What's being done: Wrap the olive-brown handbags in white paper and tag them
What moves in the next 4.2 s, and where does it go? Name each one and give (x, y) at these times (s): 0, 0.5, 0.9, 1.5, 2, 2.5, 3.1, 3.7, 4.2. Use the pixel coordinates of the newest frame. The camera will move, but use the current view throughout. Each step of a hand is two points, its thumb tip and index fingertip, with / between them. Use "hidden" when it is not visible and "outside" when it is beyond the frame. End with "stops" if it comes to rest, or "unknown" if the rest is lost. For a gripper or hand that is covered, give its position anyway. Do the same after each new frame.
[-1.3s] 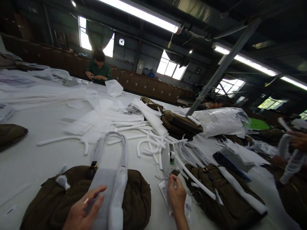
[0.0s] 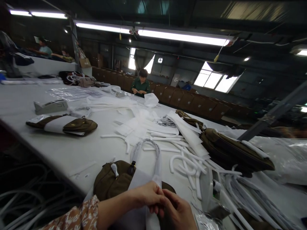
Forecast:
olive-brown handbag with white paper band: (132, 192) (133, 196) (135, 191) (133, 186) stops
white barcode hang tag: hidden hidden hidden (159, 183) (154, 178) (155, 180) (155, 180) (129, 177) (132, 154)
left hand: (168, 202)/(163, 209) (135, 159)/(132, 162) (138, 157)/(134, 161) (129, 160)/(132, 156) (133, 151)/(133, 150) (134, 157)/(133, 157) (134, 157)/(132, 158) (129, 152)/(128, 158) (128, 153)/(130, 151)
right hand: (162, 197)/(158, 191) (147, 166)/(145, 169) (137, 163)/(135, 167) (135, 161)/(134, 162) (134, 156)/(132, 161) (133, 157)/(132, 161) (134, 155)/(134, 161) (140, 162)/(136, 160) (132, 161)/(129, 160)

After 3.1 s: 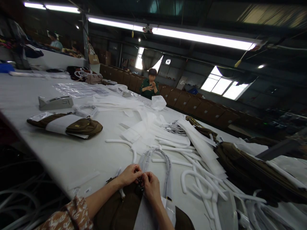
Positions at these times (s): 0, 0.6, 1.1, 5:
white barcode hang tag: (169, 210) (138, 202) (142, 170) hidden
left hand: (143, 173)/(140, 173) (138, 168)/(136, 176) (137, 168)/(138, 164) (158, 116)/(155, 116)
right hand: (144, 172)/(143, 178) (151, 182)/(145, 178) (141, 181)/(137, 178) unknown

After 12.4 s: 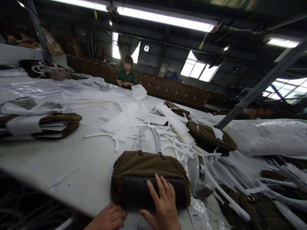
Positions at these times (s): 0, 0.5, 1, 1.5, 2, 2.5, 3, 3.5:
olive-brown handbag with dark base: (150, 180) (144, 180) (141, 172) (144, 178) (143, 178) (142, 175) (139, 177) (139, 174)
right hand: (141, 209)/(146, 185) (142, 176)/(143, 169) (148, 143)/(151, 140) (162, 202)/(159, 173) (154, 189)/(154, 179) (153, 183)/(154, 173) (149, 188)/(150, 172) (160, 190)/(158, 191)

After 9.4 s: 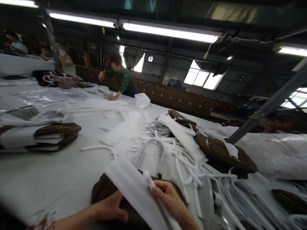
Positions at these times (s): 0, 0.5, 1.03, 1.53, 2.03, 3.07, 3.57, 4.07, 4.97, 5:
olive-brown handbag with dark base: (137, 203) (123, 229) (123, 229) (123, 229) (123, 229) (123, 229) outside outside outside outside
white padding sheet: (137, 195) (132, 198) (141, 206) (137, 208) (134, 218) (127, 182) outside outside hidden hidden
white foam tube: (162, 203) (134, 193) (156, 189) (129, 191) (132, 201) (128, 185) outside hidden hidden hidden
left hand: (129, 220)/(137, 193) (129, 189)/(132, 186) (128, 189)/(132, 186) (128, 192)/(132, 186) (127, 189)/(129, 183) (129, 187)/(132, 184) outside/(138, 218) outside/(145, 219) outside outside
right hand: (152, 186)/(147, 189) (136, 196)/(136, 195) (156, 194)/(156, 194) (132, 200)/(132, 193) (139, 211)/(142, 215) (142, 200)/(137, 201) outside outside/(132, 229) outside outside

